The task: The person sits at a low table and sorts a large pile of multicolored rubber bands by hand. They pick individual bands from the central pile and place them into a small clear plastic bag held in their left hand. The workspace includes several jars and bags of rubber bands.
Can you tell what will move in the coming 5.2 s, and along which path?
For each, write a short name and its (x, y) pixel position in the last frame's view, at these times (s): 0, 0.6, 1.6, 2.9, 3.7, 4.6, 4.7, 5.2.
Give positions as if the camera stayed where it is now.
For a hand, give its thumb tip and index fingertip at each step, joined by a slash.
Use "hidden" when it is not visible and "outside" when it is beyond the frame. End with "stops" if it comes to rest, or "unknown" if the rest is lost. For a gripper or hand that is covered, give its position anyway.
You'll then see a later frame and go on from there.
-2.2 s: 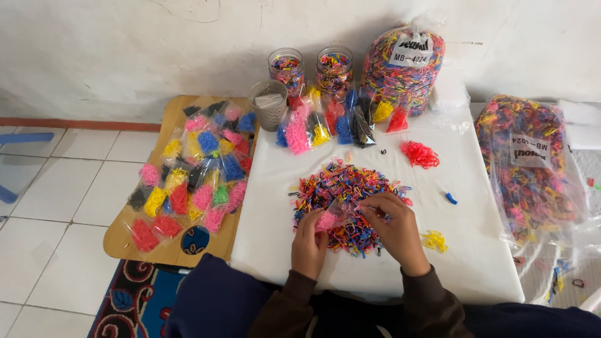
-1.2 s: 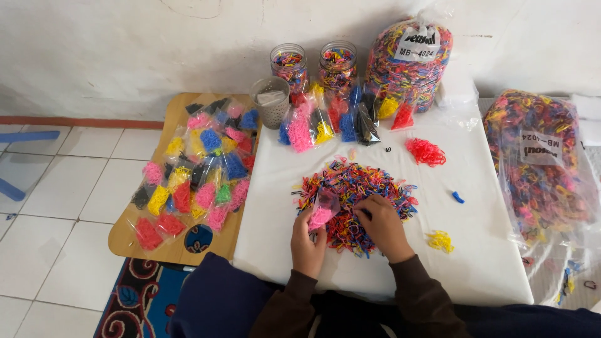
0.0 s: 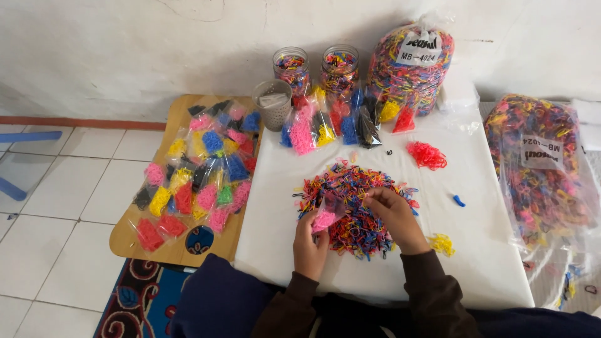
small clear bag of pink rubber bands: (326, 216) (328, 217) (327, 217) (309, 213) (308, 213) (295, 184) (291, 174) (297, 173)
left hand: (323, 229)/(318, 212) (322, 230)/(319, 212) (324, 228)/(319, 214) (320, 225)/(304, 206) (314, 221)/(300, 207) (298, 193)/(292, 185) (292, 183)/(287, 179) (297, 182)/(292, 172)
right hand: (366, 198)/(364, 201) (372, 203)/(371, 205) (365, 207)/(365, 205) (402, 214)/(397, 211) (388, 228)/(383, 220) (388, 227)/(382, 221) (388, 228)/(382, 221) (380, 231)/(371, 227)

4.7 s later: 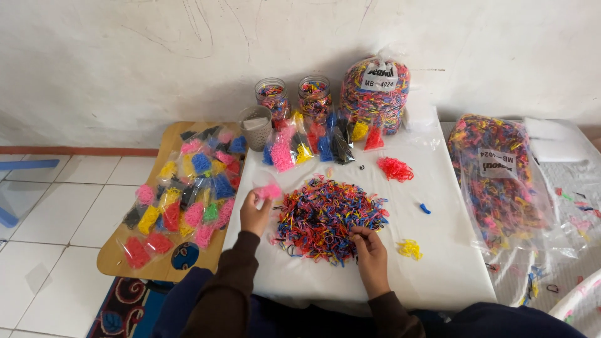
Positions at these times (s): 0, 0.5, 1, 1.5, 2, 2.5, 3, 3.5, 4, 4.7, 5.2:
small clear bag of pink rubber bands: (269, 190) (275, 189) (275, 190) (275, 189) (285, 161) (289, 160) stops
left hand: (270, 198)/(266, 194) (275, 197)/(271, 188) (275, 199)/(271, 190) (274, 199)/(269, 190) (287, 170)/(279, 162) (294, 173)/(283, 169) (325, 195)/(323, 183) (349, 188)/(341, 176) (339, 212)/(337, 200) (317, 233)/(319, 211) (317, 258)/(305, 237)
right hand: (358, 236)/(353, 230) (350, 239)/(342, 236) stops

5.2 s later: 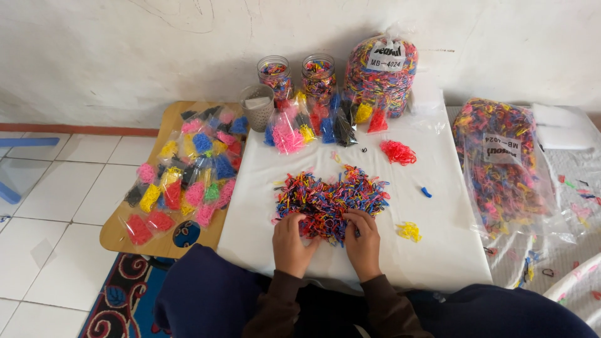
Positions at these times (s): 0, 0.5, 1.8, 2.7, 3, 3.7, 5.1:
left hand: (317, 238)/(305, 217) (313, 278)/(295, 225) outside/(344, 297) (318, 251)/(320, 246) (334, 238)/(338, 221) (344, 229)/(350, 217) (310, 222)/(314, 213)

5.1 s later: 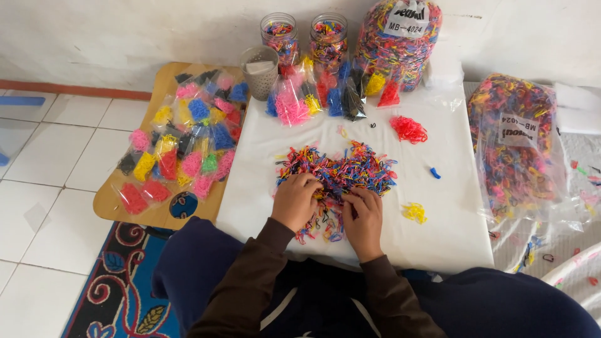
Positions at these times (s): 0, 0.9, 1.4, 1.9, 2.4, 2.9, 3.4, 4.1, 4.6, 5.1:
left hand: (314, 198)/(319, 189) (323, 199)/(324, 184) (331, 193)/(329, 188) (327, 185)/(330, 182) (335, 195)/(337, 190) (334, 195)/(337, 190) (336, 198)/(340, 194) (334, 196)/(338, 183) stops
right hand: (346, 201)/(344, 197) (357, 198)/(353, 191) (344, 201)/(341, 196) (348, 199)/(346, 192) (340, 200)/(344, 189) (341, 200)/(345, 192) (340, 201)/(343, 197) (349, 197)/(351, 196) (447, 167)/(450, 163) (439, 177)/(446, 176)

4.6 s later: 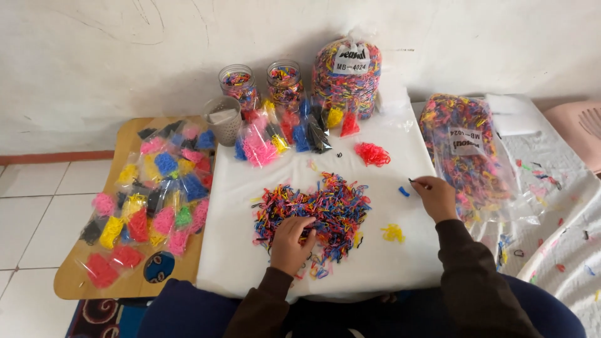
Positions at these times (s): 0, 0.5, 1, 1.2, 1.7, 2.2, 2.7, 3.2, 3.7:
small blue band bundle: (404, 192) (403, 191) (410, 183) (415, 179) (392, 180) (382, 188) stops
right hand: (413, 184)/(415, 181) (408, 195)/(414, 193) (410, 190)/(417, 189) (415, 185)/(421, 186) (394, 186)/(397, 189) (381, 192)/(382, 185) (323, 216)/(318, 199) (353, 197)/(346, 186) (311, 196)/(296, 190)

